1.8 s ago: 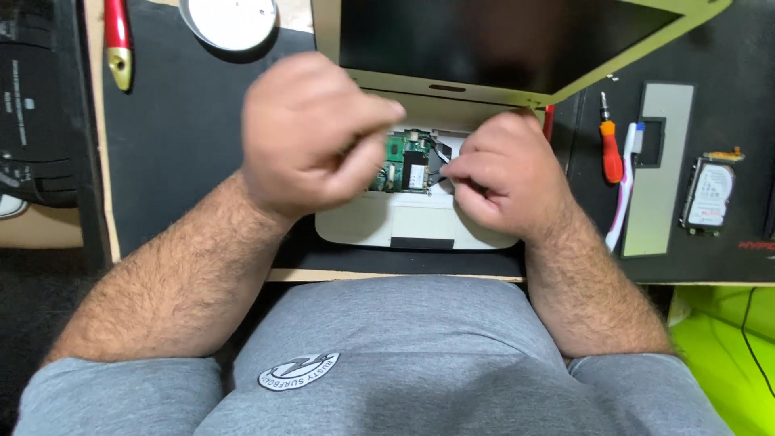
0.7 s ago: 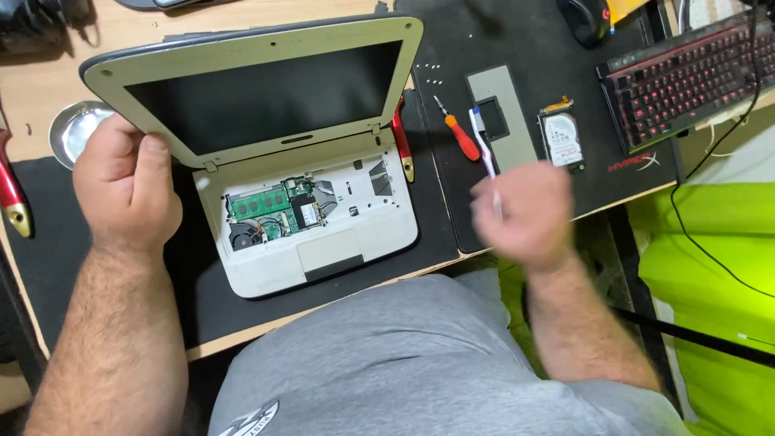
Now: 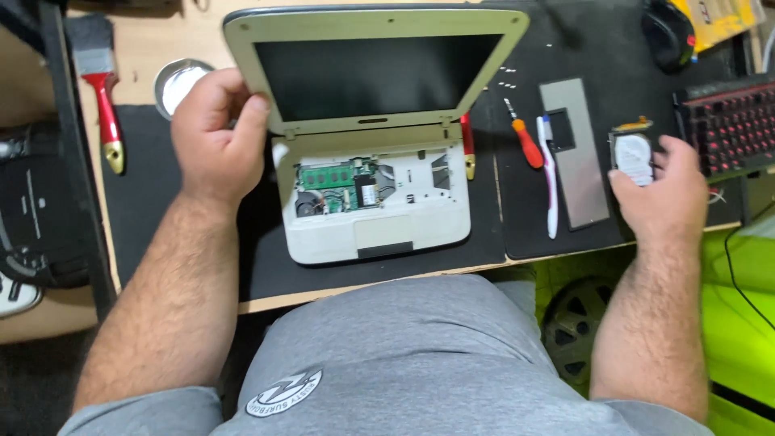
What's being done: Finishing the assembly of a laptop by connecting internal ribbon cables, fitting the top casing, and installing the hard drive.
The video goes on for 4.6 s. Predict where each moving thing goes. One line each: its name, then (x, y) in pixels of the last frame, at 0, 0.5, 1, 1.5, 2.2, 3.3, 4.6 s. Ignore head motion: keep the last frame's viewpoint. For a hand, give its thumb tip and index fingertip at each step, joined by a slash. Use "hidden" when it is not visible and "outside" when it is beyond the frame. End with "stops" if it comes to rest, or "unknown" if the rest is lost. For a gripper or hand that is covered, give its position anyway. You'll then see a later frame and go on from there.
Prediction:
hard drive with orange ribbon cable: (632, 159) (492, 176) (415, 178) (411, 178) (410, 178) (409, 179) (403, 178)
left hand: (257, 95)/(263, 82) (249, 96)/(241, 88) (271, 110)/(266, 119) (273, 112)/(268, 119) (276, 113)/(270, 118) (282, 117)/(275, 122) (351, 186)/(343, 179)
right hand: (615, 175)/(665, 143) (495, 204)/(504, 159) (427, 205)/(414, 176) (429, 202)/(417, 178) (431, 199)/(415, 178) (424, 200)/(414, 174) (408, 205)/(407, 192)

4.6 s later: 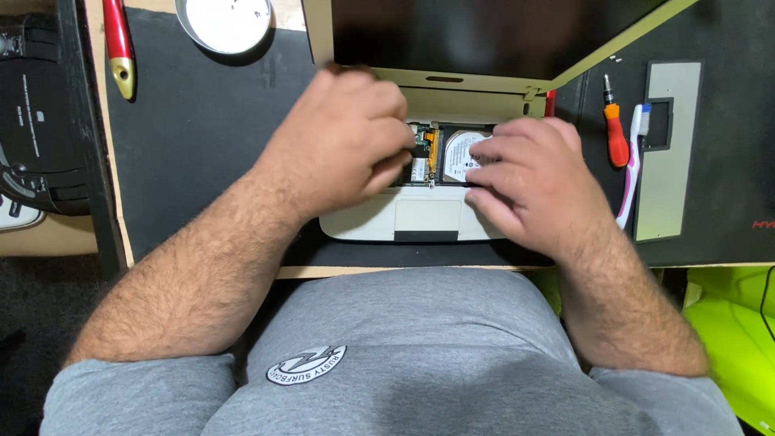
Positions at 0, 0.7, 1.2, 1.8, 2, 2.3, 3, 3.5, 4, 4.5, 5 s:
hard drive with orange ribbon cable: (467, 156) (444, 148) (451, 147) (455, 151) (453, 154) (449, 153) (432, 125) (436, 122) (462, 134) stops
red and orange screwdriver: (615, 128) (615, 128) (615, 128) (615, 128) (615, 128) (615, 128) (615, 128) (615, 128) (615, 128) (623, 107) (547, 154)
left hand: (407, 158)/(399, 148) (391, 147)/(384, 151) (386, 146)/(407, 146) (413, 135)/(409, 142) (395, 140)/(391, 146) (391, 149)/(392, 154) (398, 157)/(407, 151) (401, 155)/(413, 150) (416, 191)/(425, 142) (419, 197)/(425, 141) (420, 206)/(427, 140)
right hand: (469, 191)/(469, 175) (435, 143)/(436, 136) (437, 144)/(439, 140) (434, 142)/(436, 134) (432, 139)/(434, 137) (431, 141)/(431, 143) (433, 153)/(429, 140) (439, 150)/(433, 143) (616, 161)/(641, 105) (654, 131)/(636, 100) (514, 160)/(535, 143)

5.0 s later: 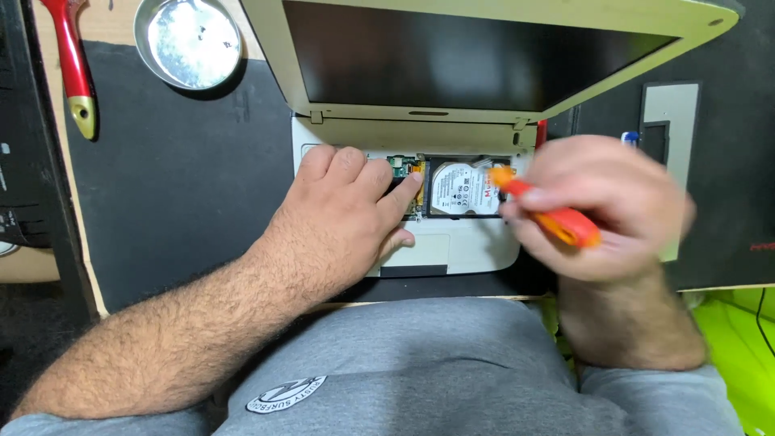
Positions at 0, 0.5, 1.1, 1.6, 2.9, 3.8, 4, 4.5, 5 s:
red and orange screwdriver: (539, 206) (467, 186) (467, 186) (469, 190) (465, 192) (468, 187) stops
left hand: (408, 242)/(414, 176) (411, 253)/(410, 177) (417, 258)/(414, 174) (423, 260)/(415, 174) (429, 264)/(415, 177) (429, 261)/(416, 173) (428, 260)/(416, 173) (420, 236)/(403, 175) (423, 221)/(403, 168)
right hand: (504, 208)/(526, 195) (448, 191)/(457, 180) (446, 189)/(456, 179) (448, 191)/(457, 183) (447, 194)/(453, 186) (448, 188)/(456, 183) stops

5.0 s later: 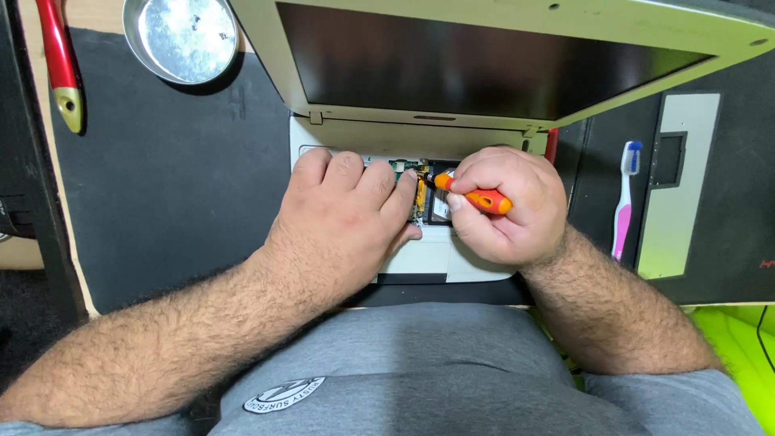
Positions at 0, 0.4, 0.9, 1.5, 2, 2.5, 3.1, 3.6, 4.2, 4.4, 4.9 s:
red and orange screwdriver: (469, 194) (486, 191) (492, 206) (638, 237) (570, 200) (573, 192) stops
left hand: (423, 229)/(405, 174) (392, 193)/(397, 187) (394, 191)/(399, 186) (371, 187)/(382, 191) (396, 205)/(392, 205) (389, 194)/(387, 199) (363, 170)/(368, 180) (390, 194)/(392, 195) (418, 218)/(416, 221) (412, 230)/(422, 227) (216, 5)/(263, 6)
right hand: (450, 195)/(459, 186) (465, 191)/(473, 187) (471, 208)/(479, 207) (621, 238)/(626, 241) (550, 219)/(556, 206) (548, 217)/(552, 202) (550, 217)/(554, 202) (546, 223)/(554, 204) (548, 222)/(562, 203) (548, 221)/(564, 200) (550, 219)/(567, 196)

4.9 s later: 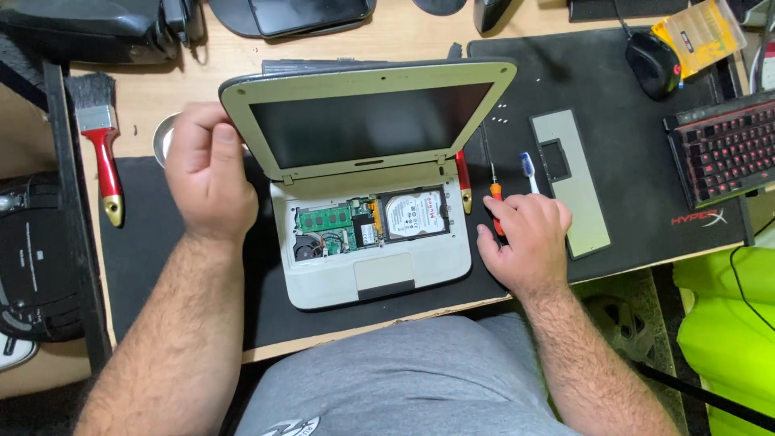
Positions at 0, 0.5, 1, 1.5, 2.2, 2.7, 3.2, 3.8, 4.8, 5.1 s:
red and orange screwdriver: (496, 197) (496, 197) (496, 197) (483, 219) (482, 209) (495, 196) stops
left hand: (216, 119)/(242, 116) (219, 121)/(265, 132) (223, 136)/(262, 150) (221, 130)/(261, 162) (242, 118)/(271, 123) (239, 121)/(264, 117) (243, 117)/(266, 101) (244, 114)/(263, 100) (262, 144)/(272, 105) (263, 123)/(274, 106)
right hand: (483, 223)/(486, 201) (486, 222)/(491, 197) (488, 220)/(490, 196) (457, 260)/(474, 222) (454, 265)/(481, 214) (476, 221)/(494, 198) (461, 269)/(459, 261) (471, 259)/(472, 266) (467, 242)/(472, 243) (479, 243)/(475, 252)

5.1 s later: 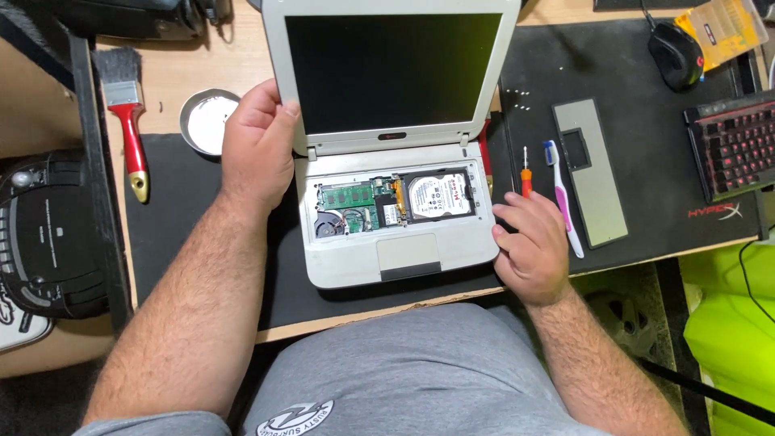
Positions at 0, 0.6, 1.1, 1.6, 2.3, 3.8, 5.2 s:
left hand: (294, 102)/(304, 85) (293, 104)/(305, 89) (293, 105)/(305, 87) (291, 102)/(309, 78) (287, 102)/(307, 78) (307, 155)/(296, 80) (310, 136)/(298, 83)
right hand: (501, 229)/(496, 238) (475, 233)/(487, 223) (485, 220)/(486, 224) (470, 230)/(489, 214) (479, 234)/(495, 206) (478, 224)/(490, 209) (498, 242)/(474, 218)

